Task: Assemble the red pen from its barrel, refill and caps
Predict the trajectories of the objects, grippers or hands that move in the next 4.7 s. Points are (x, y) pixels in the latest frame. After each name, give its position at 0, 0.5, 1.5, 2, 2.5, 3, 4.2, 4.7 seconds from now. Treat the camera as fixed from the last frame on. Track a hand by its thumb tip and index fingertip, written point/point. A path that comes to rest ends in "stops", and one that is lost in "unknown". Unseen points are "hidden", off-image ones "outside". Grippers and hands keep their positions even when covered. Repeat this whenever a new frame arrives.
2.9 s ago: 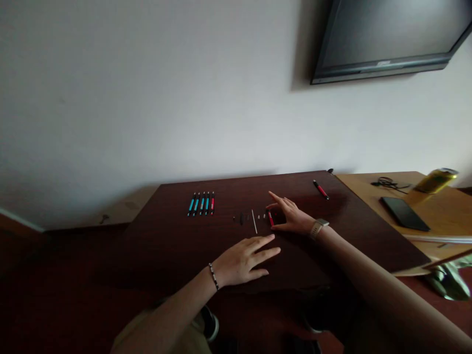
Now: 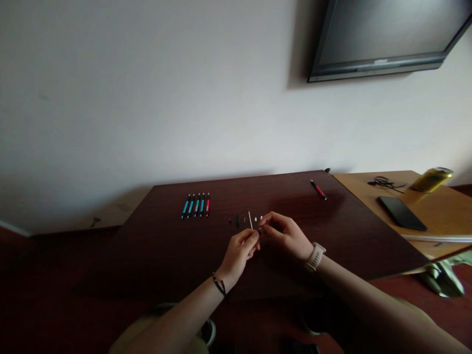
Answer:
left hand: (259, 233)/(259, 246) (260, 234)/(260, 245) (255, 234)/(257, 245) (248, 231)/(253, 240) (248, 231)/(253, 240) (247, 230)/(250, 238) (247, 229)/(255, 239) (243, 227)/(252, 235)
right hand: (263, 226)/(261, 226) (262, 231)/(261, 232) (261, 230)/(257, 225) (260, 247)/(252, 220) (260, 248)/(251, 221) (260, 251)/(246, 226) (261, 233)/(264, 211) (267, 231)/(260, 226)

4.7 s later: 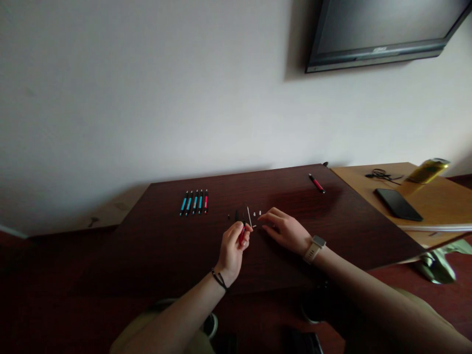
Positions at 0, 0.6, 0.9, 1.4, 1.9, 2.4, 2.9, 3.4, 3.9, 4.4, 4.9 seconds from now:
red pen barrel: (243, 235) (244, 236) (246, 236) hidden hidden hidden (242, 235) (261, 229) (277, 202) stops
black pen cap: (257, 226) (255, 221) (256, 218) (252, 225) (255, 227) (254, 229) (256, 229) (267, 218) (274, 210) (274, 211) hidden
left hand: (242, 222)/(250, 230) (245, 223)/(253, 233) (247, 224)/(254, 234) (251, 226)/(253, 239) (253, 227)/(260, 238) (254, 229)/(256, 226) (256, 230)/(250, 227) (262, 235)/(261, 229) (260, 238)/(264, 231) (261, 239)/(265, 234) (261, 239)/(266, 235)
right hand: (266, 226)/(259, 221) (258, 222)/(253, 219) (260, 219)/(259, 215) (255, 226)/(253, 223) (264, 226)/(256, 228) (264, 230)/(252, 228) (262, 230)/(257, 225) (260, 243)/(256, 240) (278, 212)/(277, 210) (276, 212)/(273, 210) (273, 211)/(274, 210)

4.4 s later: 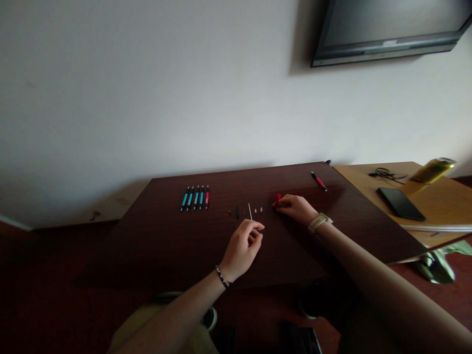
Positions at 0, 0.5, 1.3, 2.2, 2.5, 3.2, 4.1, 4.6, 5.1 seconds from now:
left hand: (261, 235)/(265, 231) (261, 235)/(266, 232) (261, 236)/(266, 234) (261, 237)/(266, 235) (258, 229)/(262, 225) (257, 210)/(261, 204) (258, 203)/(259, 206) (253, 206)/(255, 210) (254, 208)/(255, 211)
right hand: (277, 209)/(274, 207) (274, 208)/(275, 207) (271, 213)/(272, 210) (272, 214)/(271, 208) (272, 215)/(270, 199) (271, 211)/(276, 181) (269, 210)/(272, 185) (270, 208)/(275, 183) (274, 207)/(278, 182)

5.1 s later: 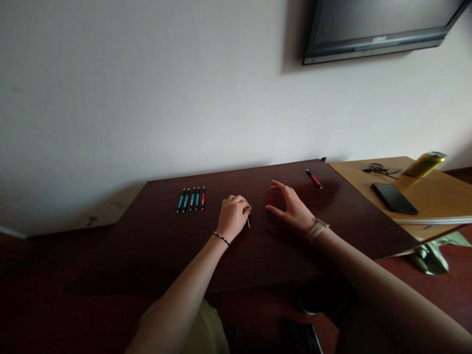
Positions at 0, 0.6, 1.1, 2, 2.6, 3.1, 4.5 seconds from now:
small white clicker piece: hidden hidden hidden (261, 204) (265, 205) (266, 203) (276, 190)
left hand: (250, 208)/(251, 211) (249, 208)/(250, 211) (250, 209)/(251, 212) (261, 202)/(262, 204) (265, 209)/(267, 206) (263, 206)/(260, 203) (275, 223)/(276, 211)
right hand: (269, 207)/(272, 182) (269, 207)/(272, 182) (269, 207)/(272, 182) (272, 210)/(269, 198) (269, 208)/(268, 209) (269, 207)/(268, 206) (279, 186)/(277, 188)

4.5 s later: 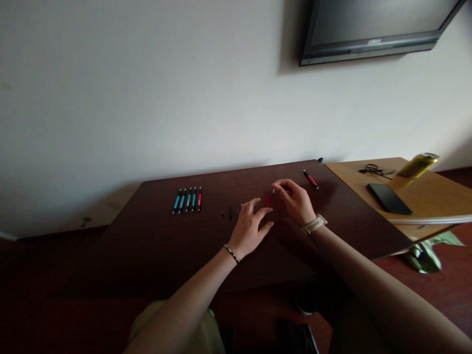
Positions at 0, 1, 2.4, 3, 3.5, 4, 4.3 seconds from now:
thin white pen refill: (241, 206) (241, 206) (241, 206) (241, 206) (246, 211) (242, 218) (238, 222)
left hand: (272, 223)/(274, 211) (277, 231)/(277, 212) (276, 231)/(276, 214) (276, 232)/(276, 217) (267, 240)/(267, 224) (249, 242)/(251, 230) (236, 239)/(239, 229)
right hand: (277, 186)/(274, 188) (272, 193)/(269, 192) (272, 197)/(268, 195) (280, 189)/(273, 189) (285, 188)/(281, 184) (284, 196)/(277, 191) (271, 217)/(261, 210)

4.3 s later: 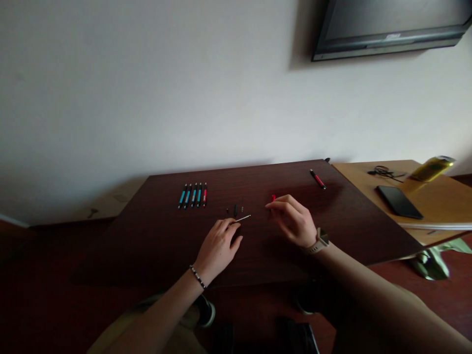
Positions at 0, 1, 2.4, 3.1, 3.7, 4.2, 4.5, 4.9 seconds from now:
thin white pen refill: (243, 218) (227, 230) (229, 224) (230, 225) (238, 221) (245, 218) (251, 215) (253, 223)
small metal spring: (243, 208) hidden hidden (235, 222) hidden hidden hidden hidden
left hand: (240, 236)/(243, 226) (217, 231)/(220, 235) (222, 227)/(224, 230) (225, 227)/(226, 230) (235, 227)/(238, 228) (241, 226)/(244, 227) (250, 219)/(250, 219) (257, 210)/(255, 214)
right hand: (276, 215)/(266, 208) (254, 225)/(239, 209) (244, 226)/(233, 220) (244, 226)/(231, 218) (244, 227)/(232, 215) (248, 226)/(239, 211) (252, 217)/(252, 198) (259, 209)/(258, 193)

